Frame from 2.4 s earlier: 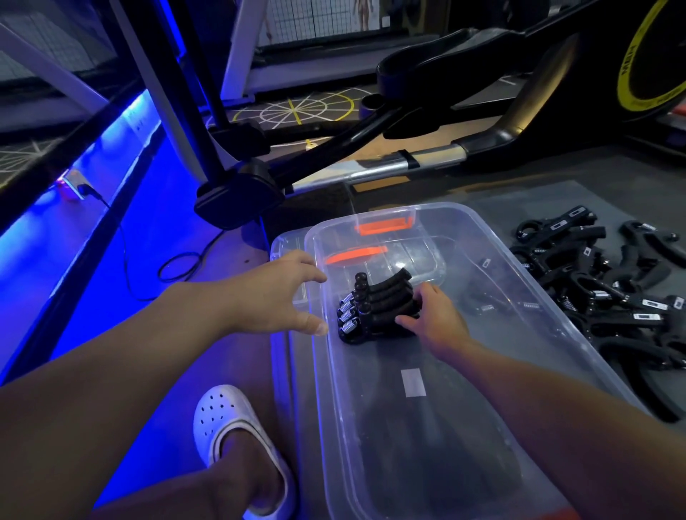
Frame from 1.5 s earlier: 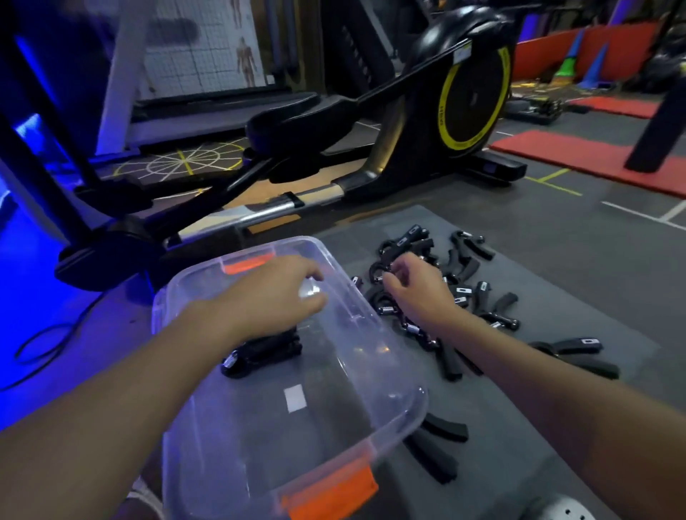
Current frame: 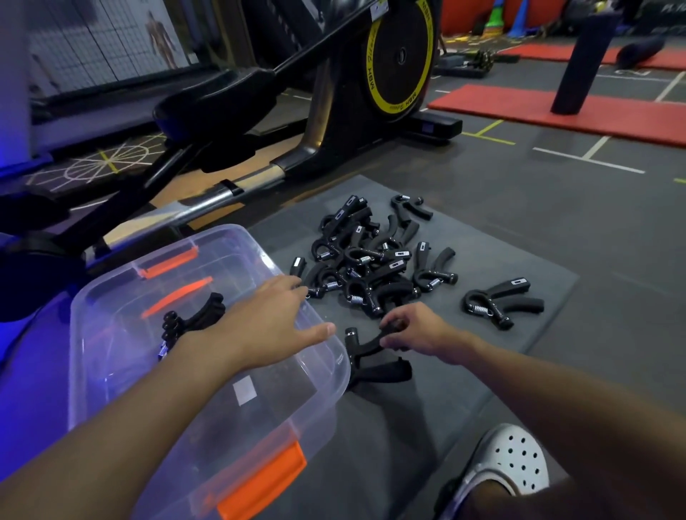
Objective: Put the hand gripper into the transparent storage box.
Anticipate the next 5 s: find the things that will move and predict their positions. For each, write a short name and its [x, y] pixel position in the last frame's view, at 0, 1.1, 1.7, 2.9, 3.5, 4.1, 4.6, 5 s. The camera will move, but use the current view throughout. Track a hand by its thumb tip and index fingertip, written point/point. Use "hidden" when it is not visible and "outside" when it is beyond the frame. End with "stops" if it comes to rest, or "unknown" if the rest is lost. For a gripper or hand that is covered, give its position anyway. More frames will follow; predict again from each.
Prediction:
black hand gripper: [370, 359] [117, 269] [44, 303] [48, 335] [131, 362] [164, 370] [168, 365] [170, 367]
left hand: [335, 325]/[308, 283] [163, 261]/[158, 222] [100, 296]/[101, 273] [89, 319]/[93, 294] [80, 391]/[83, 329] [88, 398]/[93, 333] stops
right hand: [382, 346]/[381, 332] [230, 234]/[212, 217] [161, 260]/[146, 252] [168, 283]/[155, 274] [215, 322]/[201, 316] [222, 347]/[211, 338] [221, 344]/[218, 331] [221, 342]/[221, 329]

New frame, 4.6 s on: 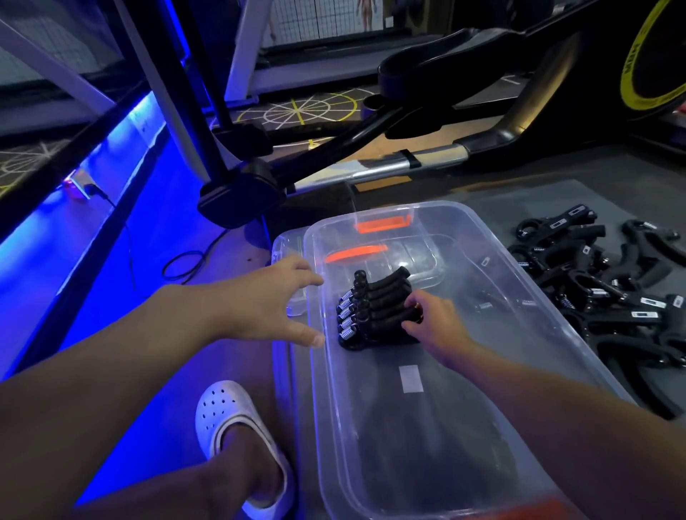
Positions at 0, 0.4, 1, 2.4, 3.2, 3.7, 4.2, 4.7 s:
black hand gripper: [643, 377] [643, 377] [643, 377] [643, 377] [643, 377] [635, 368] [653, 378] outside
left hand: [328, 338]/[329, 272] [327, 339]/[329, 273] [326, 340]/[329, 274] [439, 254]/[435, 224] [623, 370]/[563, 315] [633, 371]/[566, 313] [624, 370]/[561, 314] [616, 344]/[574, 299]
right hand: [406, 323]/[406, 309] [406, 322]/[409, 307] [401, 324]/[414, 312] [468, 253]/[478, 261] [635, 390]/[669, 382] [597, 388]/[651, 392] [629, 414]/[678, 402] outside

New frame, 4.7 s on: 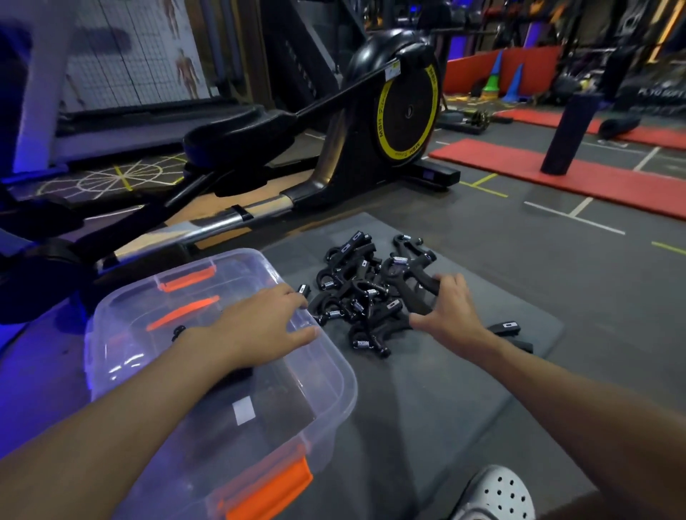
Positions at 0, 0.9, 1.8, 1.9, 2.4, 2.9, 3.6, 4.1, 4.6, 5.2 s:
black hand gripper: [411, 279] [192, 326] [163, 339] [162, 337] [160, 346] [189, 366] [198, 388] stops
left hand: [322, 326]/[310, 303] [168, 297]/[172, 274] [146, 324]/[145, 313] [147, 324]/[144, 314] [144, 337]/[143, 324] [106, 375]/[118, 354] [109, 400]/[116, 350] [110, 401]/[118, 350] [109, 402]/[116, 352] [111, 411]/[120, 346]
right hand: [409, 316]/[430, 281] [243, 348]/[202, 299] [215, 310]/[191, 299] [215, 303]/[194, 296] [214, 312]/[196, 309] [232, 338]/[214, 337] [238, 372]/[225, 363] [235, 371]/[234, 359] stops

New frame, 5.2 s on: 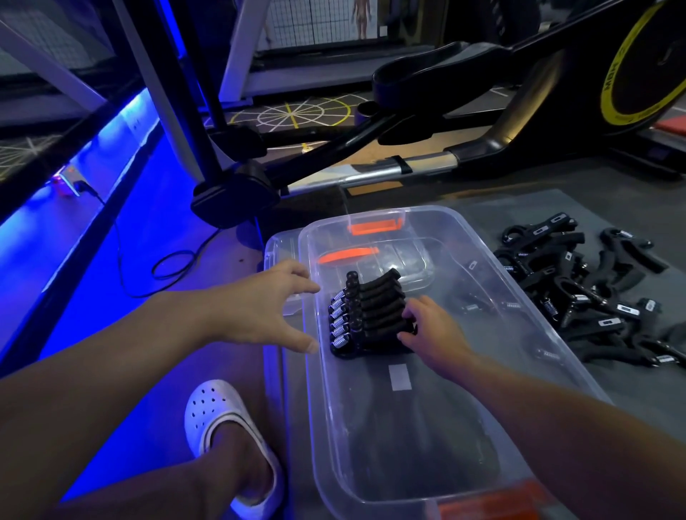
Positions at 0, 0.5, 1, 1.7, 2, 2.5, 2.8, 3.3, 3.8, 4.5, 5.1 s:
black hand gripper: [592, 335] [592, 335] [592, 335] [592, 335] [592, 335] [592, 335] [597, 345] [602, 358] [619, 346] [583, 233] [430, 226]
left hand: [321, 346]/[324, 280] [320, 344]/[324, 280] [320, 345]/[325, 280] [368, 283]/[370, 265] [507, 320]/[496, 291] [590, 355]/[550, 293] [588, 355]/[550, 291] [593, 358]/[553, 294] [575, 345]/[549, 298] [470, 277]/[487, 229] [369, 242]/[371, 232]
right hand: [401, 334]/[406, 322] [396, 339]/[404, 319] [398, 339]/[412, 323] [456, 249]/[445, 242] [591, 299]/[580, 295] [583, 374]/[617, 347] [561, 374]/[604, 341] [558, 388]/[605, 355] [570, 361]/[610, 341] [544, 269]/[579, 210] [438, 250]/[444, 212]

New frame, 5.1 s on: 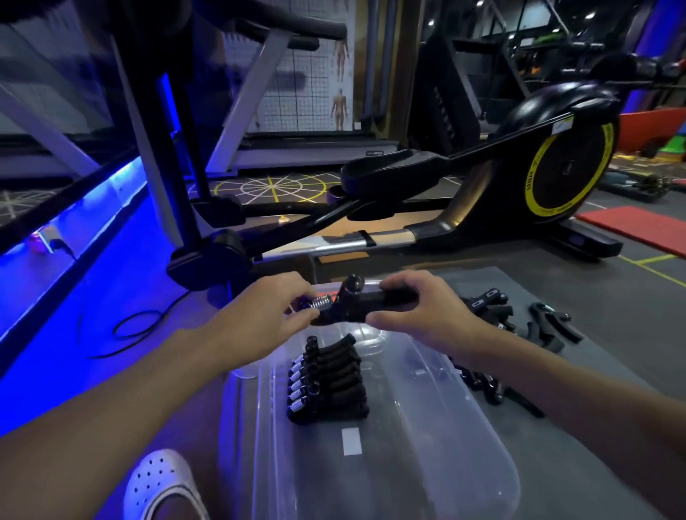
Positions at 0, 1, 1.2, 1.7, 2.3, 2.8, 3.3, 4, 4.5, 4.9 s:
black hand gripper: [357, 305] [334, 342] [337, 347] [334, 373] [328, 407] [325, 414] [328, 417] stops
left hand: [317, 313]/[320, 305] [314, 326]/[323, 314] [315, 335]/[323, 323] [297, 367]/[307, 347] [272, 407]/[283, 351] stops
right hand: [368, 322]/[376, 292] [371, 326]/[363, 316] [376, 331]/[366, 323] [363, 362]/[356, 354] [352, 395]/[348, 383] [352, 403]/[355, 389] [357, 408]/[364, 396] [357, 411]/[364, 397] [354, 411]/[363, 394] [351, 411]/[364, 391]

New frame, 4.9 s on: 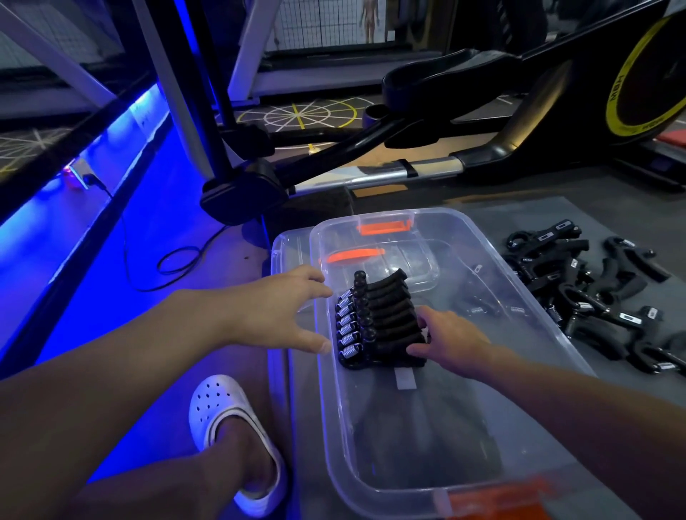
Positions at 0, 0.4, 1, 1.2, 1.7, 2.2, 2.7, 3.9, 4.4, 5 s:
black hand gripper: [596, 308] [596, 308] [596, 308] [596, 308] [585, 303] [574, 303] [594, 249] [424, 223] [441, 235] [435, 264]
left hand: [333, 344]/[338, 284] [393, 296]/[392, 265] [559, 311]/[531, 256] [571, 326]/[541, 265] [574, 323]/[542, 276] [560, 332]/[539, 276] [528, 288]/[521, 249] [385, 205]/[392, 203] [405, 232]/[413, 211] [407, 256]/[413, 243]
right hand: [408, 348]/[422, 328] [451, 266]/[458, 275] [598, 324]/[610, 326] [580, 315]/[610, 304] [555, 304]/[588, 299] [554, 315]/[564, 304] [570, 263]/[590, 250] [449, 244]/[445, 230] [470, 237]/[471, 218] [475, 252]/[468, 234]

